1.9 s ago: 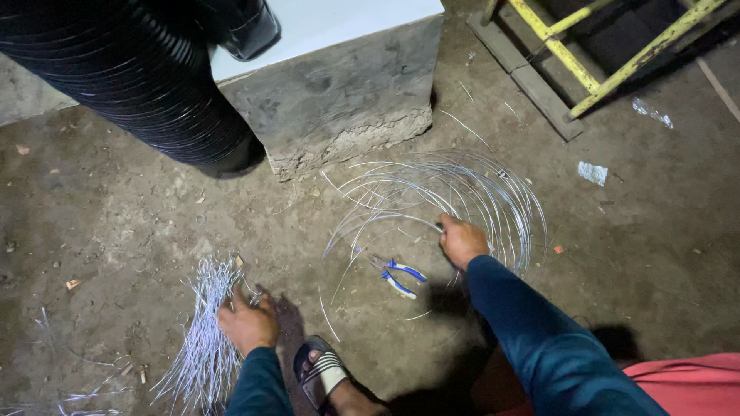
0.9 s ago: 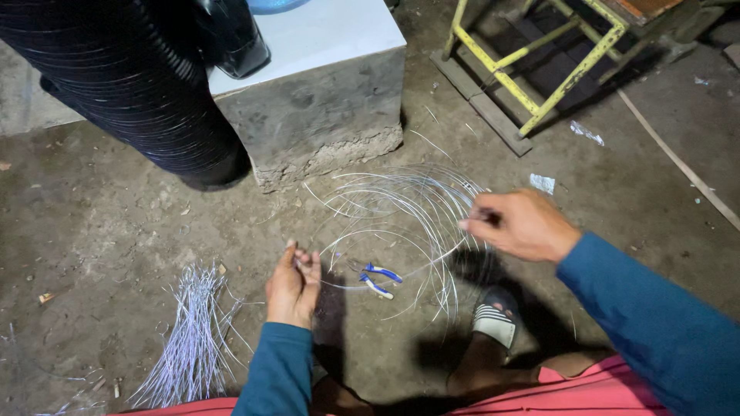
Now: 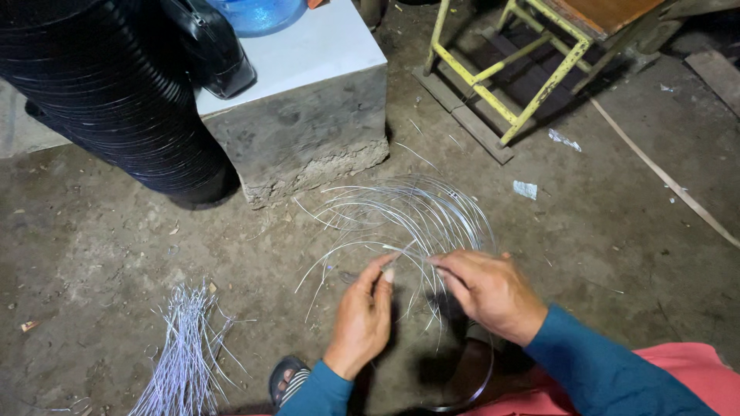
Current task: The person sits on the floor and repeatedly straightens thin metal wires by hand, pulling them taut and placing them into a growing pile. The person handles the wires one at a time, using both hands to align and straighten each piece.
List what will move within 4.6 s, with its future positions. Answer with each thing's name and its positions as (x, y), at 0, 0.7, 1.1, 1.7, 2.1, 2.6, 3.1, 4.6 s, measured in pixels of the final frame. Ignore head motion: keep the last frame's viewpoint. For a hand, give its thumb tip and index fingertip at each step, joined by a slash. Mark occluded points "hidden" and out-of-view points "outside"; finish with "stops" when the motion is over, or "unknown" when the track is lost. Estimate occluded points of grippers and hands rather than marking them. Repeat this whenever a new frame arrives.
thin silver wire: (451, 407) (434, 380) (402, 260) (408, 263) (377, 322) (381, 321) (373, 314) (393, 267)
left hand: (387, 276)/(394, 259) (346, 257)/(350, 252) (396, 278)/(395, 267) (403, 282)/(406, 276) (349, 264)/(356, 261) (325, 267)/(333, 261) (237, 327)/(248, 326) (427, 298)/(420, 283)
right hand: (444, 275)/(432, 257) (427, 316)/(405, 310) (427, 273)/(425, 246) (417, 272)/(415, 252) (385, 338)/(379, 314) (400, 319)/(401, 317) (448, 311)/(451, 302) (441, 289)/(444, 288)

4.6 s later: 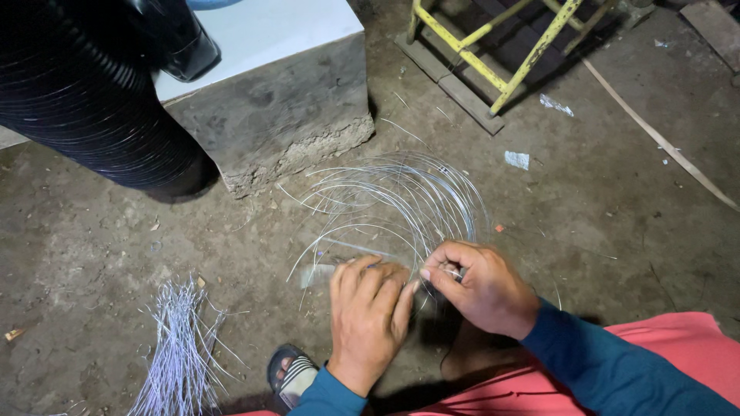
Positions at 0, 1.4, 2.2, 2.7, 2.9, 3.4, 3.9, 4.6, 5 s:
thin silver wire: (376, 254) (389, 264) (422, 295) (376, 245) (420, 293) (383, 241) (410, 313) (414, 286) (453, 265)
left hand: (412, 285)/(404, 270) (407, 293)/(404, 300) (413, 301)/(408, 306) (410, 299)/(407, 310) (409, 302)/(407, 301) (411, 304)/(410, 306) (407, 329)/(415, 331) (382, 310)/(381, 305) (373, 329)/(377, 319)
right hand: (427, 274)/(431, 273) (430, 296)/(431, 290) (429, 300)/(424, 307) (437, 325)/(432, 296) (434, 299)/(430, 303) (432, 306)/(431, 302) (438, 357)/(425, 331) (479, 247)/(476, 251) (537, 191)/(545, 209)

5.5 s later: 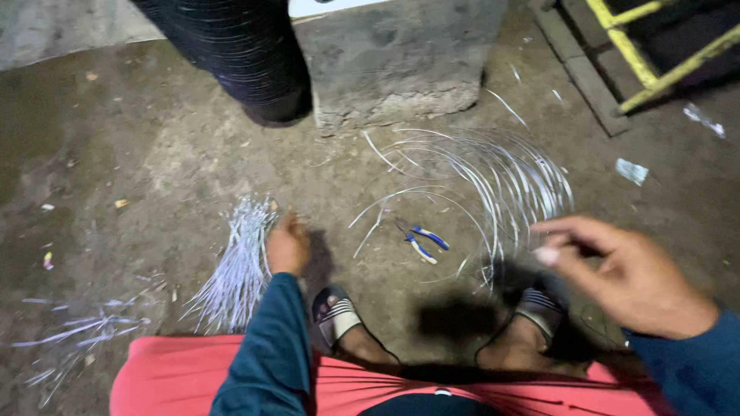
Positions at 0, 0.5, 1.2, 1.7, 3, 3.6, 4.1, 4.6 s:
thin silver wire: (264, 254) (248, 250) hidden hidden hidden hidden hidden hidden
thin silver wire: hidden hidden (487, 235) (470, 266) (377, 263) (464, 350) (427, 345) (452, 222)
left hand: (299, 227)/(294, 216) (236, 246)/(235, 249) (423, 315)/(425, 286) (478, 361)/(482, 328) (254, 191)/(262, 174) (403, 220)/(417, 219) (420, 224)/(431, 215) (444, 241)/(448, 229)
right hand: (547, 258)/(540, 232) (537, 259)/(535, 245) (484, 288)/(483, 283) (471, 245)/(454, 240) (537, 285)/(539, 267) (509, 268)/(501, 256) (464, 298)/(448, 297) (470, 274)/(469, 251)

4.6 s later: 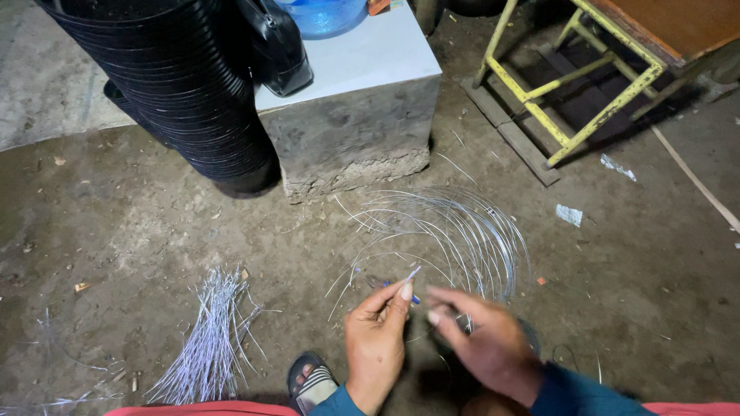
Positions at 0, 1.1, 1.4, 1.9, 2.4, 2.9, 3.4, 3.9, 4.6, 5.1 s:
thin silver wire: (413, 274) (397, 345) (401, 335) (398, 346) (397, 350) (396, 346) (426, 290) (401, 291) (441, 317) (443, 316)
left hand: (407, 292)/(410, 281) (375, 282)/(389, 275) (368, 291)/(381, 285) (272, 374)/(279, 375) (244, 391)/(251, 388) (259, 373)/(266, 377) (333, 277)/(302, 242) (448, 328)/(439, 306) (436, 320)/(437, 317) (437, 325)/(440, 322)
right hand: (434, 321)/(431, 299) (409, 353)/(399, 341) (419, 346)/(418, 345) (484, 352)/(487, 337) (497, 354)/(500, 339) (488, 352)/(497, 340) (483, 312)/(484, 313) (461, 324)/(466, 327) (453, 325)/(448, 332) (451, 329)/(450, 330)

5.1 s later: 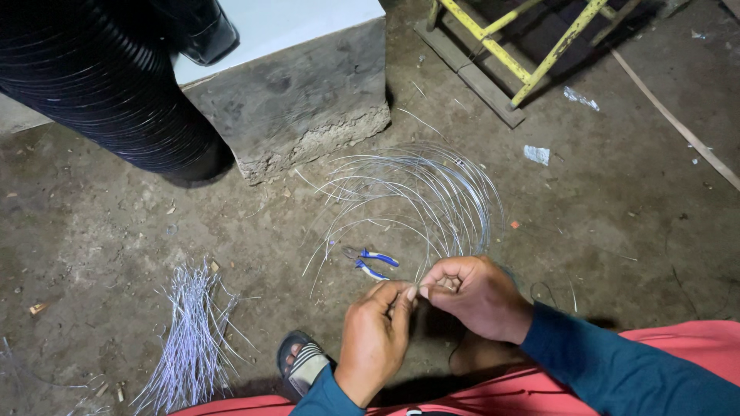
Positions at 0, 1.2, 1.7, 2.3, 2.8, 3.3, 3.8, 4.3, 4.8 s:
thin silver wire: (416, 283) (353, 261) (370, 251) (373, 238) (424, 304) (428, 295) (435, 268) (419, 280) (391, 261)
left hand: (408, 295)/(411, 291) (417, 316)/(415, 321) (410, 311)/(405, 318) (411, 325)/(404, 329) (409, 318)/(412, 293) (413, 306)/(417, 299) (381, 290)/(383, 266) (416, 286)/(423, 269) (387, 273)/(389, 261)
right hand: (425, 295)/(424, 296) (432, 315)/(433, 314) (438, 321)/(435, 304) (435, 322)/(437, 322) (448, 336)/(435, 310) (460, 281)/(463, 292) (555, 201)/(554, 212) (426, 283)/(429, 281) (414, 249)/(412, 254)

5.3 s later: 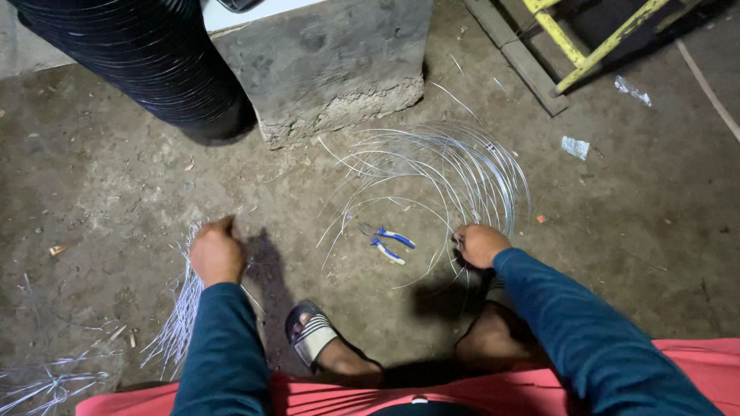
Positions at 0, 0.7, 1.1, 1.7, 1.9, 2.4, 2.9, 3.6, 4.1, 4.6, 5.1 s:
thin silver wire: (449, 229) (437, 214) (446, 181) (452, 187) (427, 220) (406, 284) (412, 340) (413, 342) (397, 366) (411, 229) (424, 240)
left hand: (231, 226)/(231, 214) (282, 253)/(262, 228) (328, 233)/(321, 217) (345, 214)/(342, 207) (369, 218)/(376, 215) (267, 217)/(275, 208) (349, 227)/(361, 216) (324, 222)/(335, 214) (337, 221)/(348, 213) (399, 249)/(402, 239) (410, 259)/(414, 250)
right hand: (458, 245)/(456, 239) (444, 222)/(442, 208) (455, 189)/(452, 191) (460, 192)/(458, 196) (435, 229)/(431, 230) (474, 303)/(466, 289) (456, 279)/(456, 252) (453, 285)/(444, 246) (434, 343)/(408, 330) (442, 261)/(441, 226) (438, 264)/(440, 229)

